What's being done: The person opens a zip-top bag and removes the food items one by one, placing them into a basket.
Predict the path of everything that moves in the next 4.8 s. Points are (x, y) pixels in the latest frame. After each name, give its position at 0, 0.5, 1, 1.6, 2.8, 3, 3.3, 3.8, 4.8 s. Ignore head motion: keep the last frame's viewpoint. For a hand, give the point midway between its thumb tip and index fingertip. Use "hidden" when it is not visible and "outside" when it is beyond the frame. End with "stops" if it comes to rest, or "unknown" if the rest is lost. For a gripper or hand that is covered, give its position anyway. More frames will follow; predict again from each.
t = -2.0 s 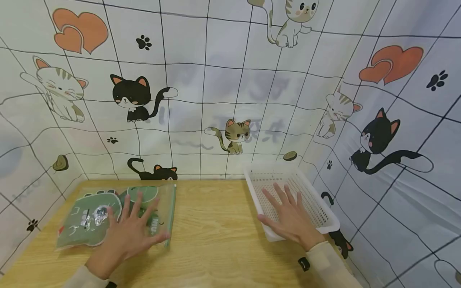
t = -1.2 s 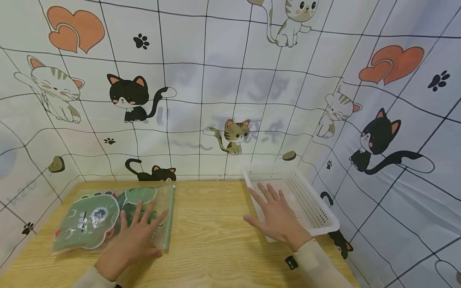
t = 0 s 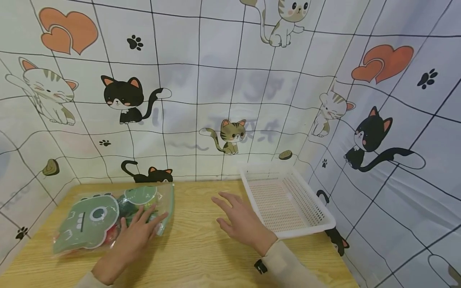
green dinosaur-print zip-top bag: (115, 218) (122, 217) (138, 218) (156, 217) (184, 210) (184, 210) (182, 209) (179, 208) (179, 207)
yellow-green pear: hidden hidden hidden hidden (206, 229) (206, 229) (202, 231) (194, 232) (192, 229)
left hand: (167, 220) (173, 220) (183, 223) (195, 224) (190, 223) (189, 223) (197, 228) (189, 227) (189, 219)
right hand: (217, 210) (202, 213) (198, 213) (208, 213) (220, 229) (219, 229) (213, 228) (204, 235) (222, 235)

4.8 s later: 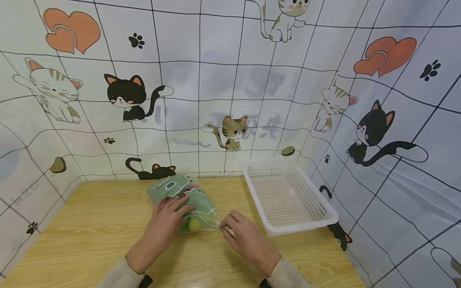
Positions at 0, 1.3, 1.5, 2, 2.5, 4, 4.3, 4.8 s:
yellow-green pear: (195, 224) hidden hidden hidden hidden (202, 214) stops
left hand: (192, 215) (206, 224) (206, 222) (212, 221) (211, 222) (197, 219) stops
right hand: (224, 230) (216, 224) (217, 221) (214, 222) (216, 223) (211, 223) stops

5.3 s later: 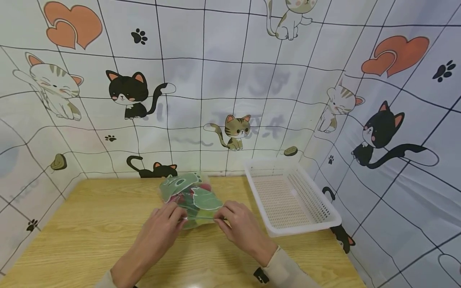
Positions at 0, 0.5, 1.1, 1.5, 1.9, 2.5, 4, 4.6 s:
left hand: (189, 220) (176, 219) (167, 222) (167, 225) (175, 223) (195, 223) (198, 229) (198, 227)

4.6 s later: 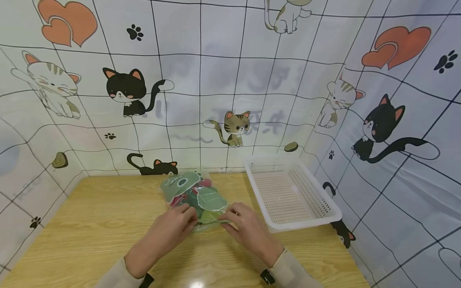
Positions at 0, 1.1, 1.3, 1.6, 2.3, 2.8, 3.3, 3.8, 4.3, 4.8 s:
green dinosaur-print zip-top bag: (192, 200) (192, 199) (191, 199) (190, 201) (189, 201) (189, 199) (187, 199) (183, 203) stops
left hand: (197, 224) (187, 207) (184, 207) (184, 211) (200, 217) (196, 201) (194, 206) (188, 211) (193, 209) (190, 205)
right hand: (223, 223) (219, 225) (218, 222) (216, 217) (217, 219) (215, 214) (209, 214) (204, 215) (206, 220) (203, 216)

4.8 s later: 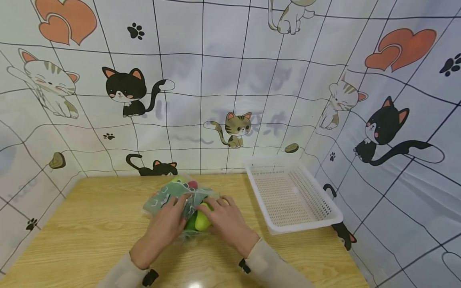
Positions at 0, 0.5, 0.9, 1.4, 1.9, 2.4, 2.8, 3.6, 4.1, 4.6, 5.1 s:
yellow-green pear: (204, 218) (205, 214) (210, 207) (215, 204) (229, 199) (249, 184) (261, 174) (272, 169) (277, 173) (277, 181) (279, 180)
right hand: (204, 218) (208, 213) (212, 208) (217, 205) (230, 201) (249, 185) (261, 174) (276, 170) (281, 176) (282, 175) (270, 169)

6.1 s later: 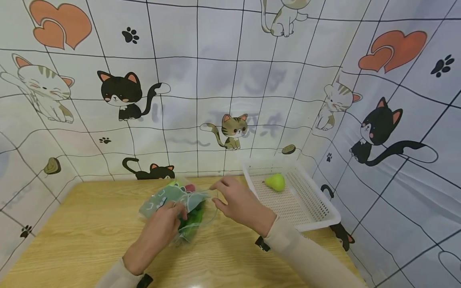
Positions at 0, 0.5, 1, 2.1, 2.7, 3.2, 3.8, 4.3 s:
dark green cucumber: (192, 214) (188, 216) (189, 214) (185, 214) (187, 214) (189, 212) (193, 208) (199, 207)
left hand: (182, 219) (183, 217) (183, 213) (178, 207) (180, 208) stops
right hand: (214, 196) (197, 214) (197, 213) (190, 214) (195, 214) (200, 213) (208, 211) (215, 208)

